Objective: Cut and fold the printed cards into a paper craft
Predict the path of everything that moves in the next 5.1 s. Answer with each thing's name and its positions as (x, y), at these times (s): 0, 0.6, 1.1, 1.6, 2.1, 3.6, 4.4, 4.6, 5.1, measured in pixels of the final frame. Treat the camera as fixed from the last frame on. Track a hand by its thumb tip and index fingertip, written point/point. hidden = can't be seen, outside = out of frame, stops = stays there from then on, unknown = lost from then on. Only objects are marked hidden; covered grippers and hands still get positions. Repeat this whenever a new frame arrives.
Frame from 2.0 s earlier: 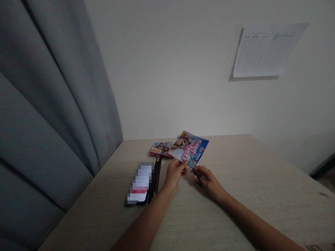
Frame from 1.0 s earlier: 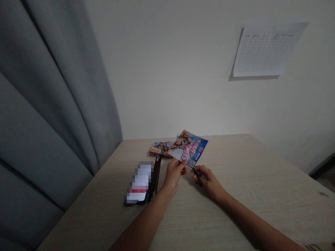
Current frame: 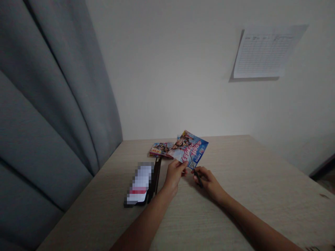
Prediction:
blue printed square card: (188, 149) (188, 149) (188, 148) (186, 148) (187, 148) (180, 145) (189, 164) stops
black-handled scissors: (195, 170) (195, 170) (195, 171) (194, 170) (194, 171) (194, 172) (209, 159) (208, 160) (206, 161)
left hand: (190, 162)/(188, 163) (190, 162)/(188, 163) (190, 161)/(187, 163) (189, 161)/(187, 163) (190, 162)/(187, 163) (182, 156)/(179, 157) (186, 169)/(180, 172) (186, 169)/(180, 172) (183, 166)/(179, 168)
right hand: (194, 177)/(192, 175) (194, 177)/(192, 174) (193, 178)/(191, 175) (193, 178)/(191, 176) (192, 178)/(191, 176) (194, 181)/(193, 180) (205, 164)/(208, 158) (204, 167)/(206, 161) (204, 169)/(204, 162)

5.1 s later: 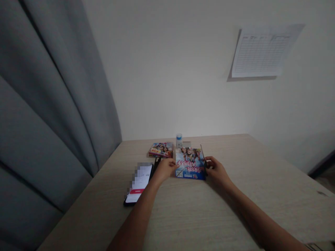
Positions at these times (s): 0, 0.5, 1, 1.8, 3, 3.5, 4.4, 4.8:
blue printed square card: (190, 164) (195, 156) (193, 157) (192, 159) (188, 153) (178, 144) stops
black-handled scissors: (205, 160) (211, 157) (209, 157) (207, 159) (206, 160) (196, 169) (191, 176) (191, 176)
left hand: (182, 165)/(178, 168) (185, 162)/(182, 168) (185, 164)/(184, 164) (186, 162)/(183, 165) (190, 168)/(186, 168) (182, 159)/(179, 159) stops
right hand: (203, 168)/(203, 161) (206, 162)/(209, 156) (204, 163)/(207, 158) (203, 164)/(205, 158) (200, 165)/(203, 160) (193, 175)/(191, 169) (188, 183)/(188, 182) (189, 184)/(188, 183)

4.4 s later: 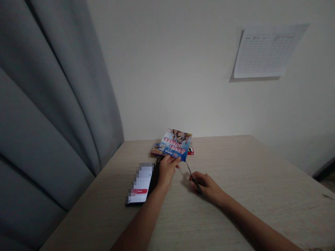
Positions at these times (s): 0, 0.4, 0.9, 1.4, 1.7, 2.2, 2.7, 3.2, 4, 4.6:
blue printed square card: (176, 144) (178, 144) (178, 144) (178, 144) (178, 144) (179, 144) (181, 142) stops

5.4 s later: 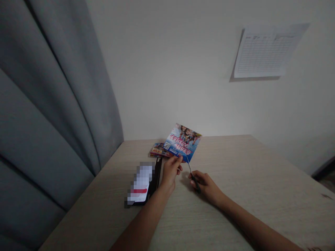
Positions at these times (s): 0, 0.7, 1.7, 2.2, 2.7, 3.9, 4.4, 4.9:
left hand: (184, 157)/(183, 160) (186, 158)/(185, 162) (186, 159)/(185, 162) (187, 160)/(186, 164) (187, 160)/(186, 164) (187, 159)/(185, 160) (187, 161)/(183, 162) (190, 162)/(185, 163)

